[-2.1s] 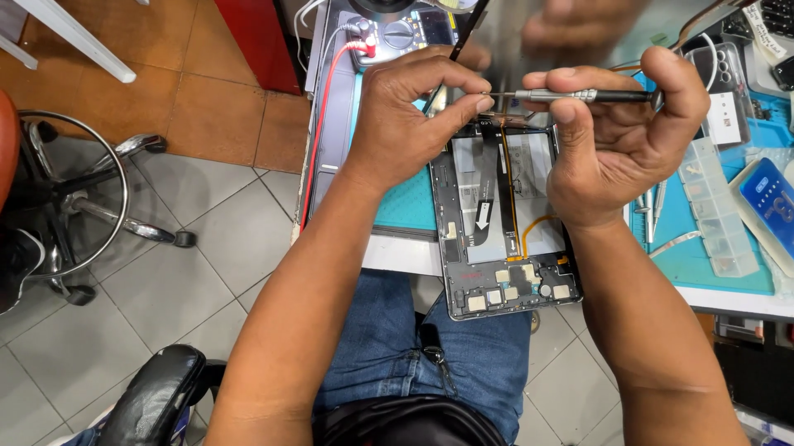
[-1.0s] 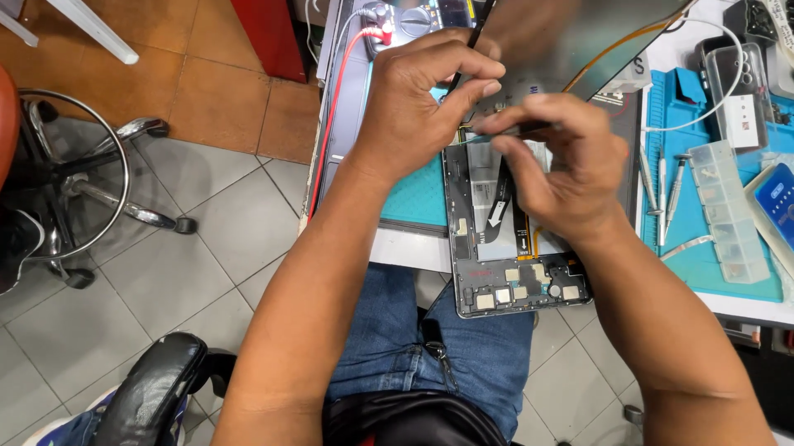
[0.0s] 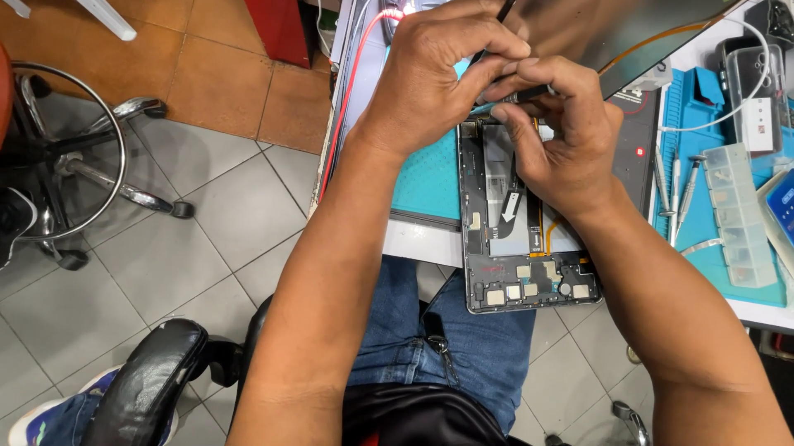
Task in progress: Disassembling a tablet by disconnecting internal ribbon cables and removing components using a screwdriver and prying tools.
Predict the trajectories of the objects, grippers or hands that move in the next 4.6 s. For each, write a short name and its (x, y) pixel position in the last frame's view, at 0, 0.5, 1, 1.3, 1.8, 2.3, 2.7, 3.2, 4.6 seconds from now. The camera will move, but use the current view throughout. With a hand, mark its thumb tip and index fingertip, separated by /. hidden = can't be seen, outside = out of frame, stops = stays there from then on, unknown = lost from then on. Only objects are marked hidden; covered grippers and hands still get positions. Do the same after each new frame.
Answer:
precision screwdriver: (521, 95) (509, 87) (501, 95) (507, 95) (509, 92) (506, 86) (503, 92) (649, 76) (641, 99)
left hand: (524, 51)/(525, 58) (523, 50)/(521, 60) (517, 60)/(523, 57) (525, 55)/(523, 55) (517, 53)/(523, 50) (526, 52)/(519, 57) (519, 54)/(526, 52) (529, 74)/(529, 67) (488, 72)/(524, 72)
right hand: (500, 100)/(529, 72) (482, 94)/(502, 62) (479, 97)/(500, 67) (498, 90)/(510, 65) (485, 90)/(501, 65) (488, 94)/(506, 57) (491, 89)/(502, 66) (632, 80)/(749, 38) (610, 107)/(700, 67)

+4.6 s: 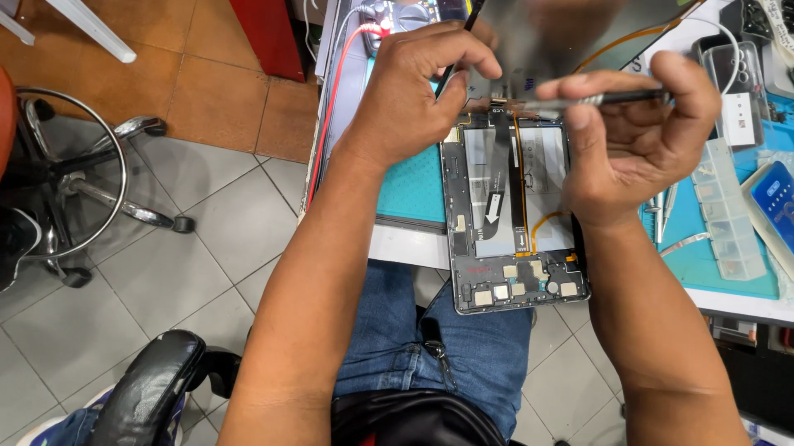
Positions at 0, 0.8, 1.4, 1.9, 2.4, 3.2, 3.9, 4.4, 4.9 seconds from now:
precision screwdriver: (602, 99) (487, 162) (476, 165) (475, 169) (486, 170) (620, 176) (715, 188) (699, 181) (541, 223)
tablet display panel: (558, 43) (552, 51) (560, 51) (563, 55) (560, 59) (549, 63) (547, 73) (544, 75) (539, 79)
left hand: (461, 79)/(493, 78) (462, 82)/(488, 74) (471, 60)/(472, 19) (473, 64)/(493, 25) (477, 66)/(494, 25) (475, 66)/(494, 26) (487, 65)/(481, 60) (481, 65)/(488, 42) (480, 63)/(477, 43)
right hand: (575, 108)/(651, 66) (468, 168)/(478, 139) (461, 172)/(474, 137) (473, 172)/(475, 138) (451, 178)/(480, 142) (610, 181)/(704, 132) (714, 187)/(788, 171) (706, 179)/(771, 161) (539, 228)/(571, 209)

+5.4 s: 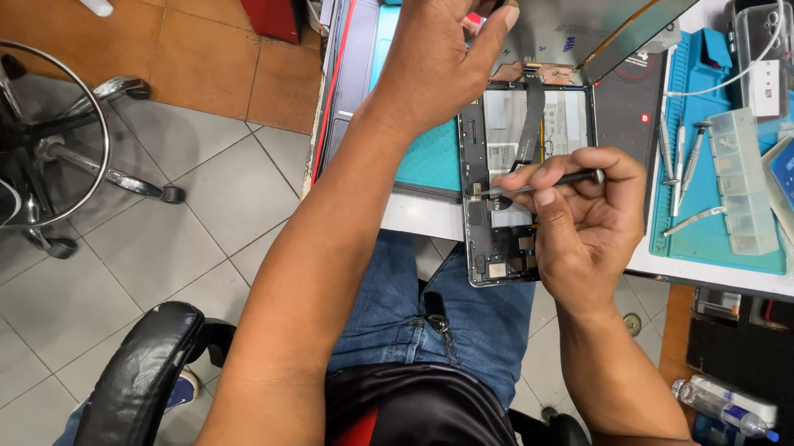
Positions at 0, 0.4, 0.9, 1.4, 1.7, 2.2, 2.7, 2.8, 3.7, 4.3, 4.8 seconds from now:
precision screwdriver: (546, 183) (545, 184) (546, 184) (543, 185) (520, 196) (503, 186) (504, 196) (511, 189) (583, 217) hidden hidden
right hand: (544, 187)/(576, 164) (543, 185)/(575, 162) (546, 187)/(578, 162) (543, 189)/(572, 166) (515, 197)/(522, 168) (500, 187)/(523, 148) (485, 199)/(522, 160) (490, 189)/(518, 158) (571, 217)/(650, 180) (465, 269)/(474, 216) (474, 276)/(483, 231)

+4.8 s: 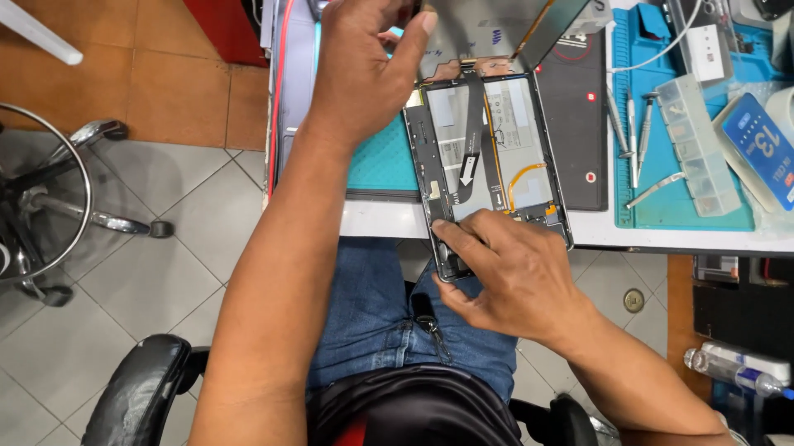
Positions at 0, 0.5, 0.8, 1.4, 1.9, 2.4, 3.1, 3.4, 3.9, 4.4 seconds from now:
precision screwdriver: hidden (645, 197) (704, 126) (637, 103) (631, 99) (636, 132) (514, 107) (517, 105) (524, 110) (497, 159)
tablet display panel: (490, 31) (487, 29) (501, 19) (512, 23) (529, 29) (526, 25) (533, 19) (540, 21) (527, 28) (507, 22)
left hand: (426, 14)/(413, 37) (431, 20)/(428, 16) (441, 20)/outside (449, 22)/(446, 17) (449, 24)/(443, 26) (447, 22)/(435, 36) (448, 11)/(443, 26) (446, 13)/(435, 38) (447, 14)/(439, 37) (445, 13)/(421, 39)
right hand: (440, 271)/(441, 225) (634, 202)/(625, 187) (687, 120)/(725, 106) (629, 99)/(688, 68) (628, 97)/(682, 68) (637, 130)/(713, 115) (503, 109)/(542, 91) (505, 110)/(545, 91) (509, 113)/(550, 93) (492, 166)/(518, 144)

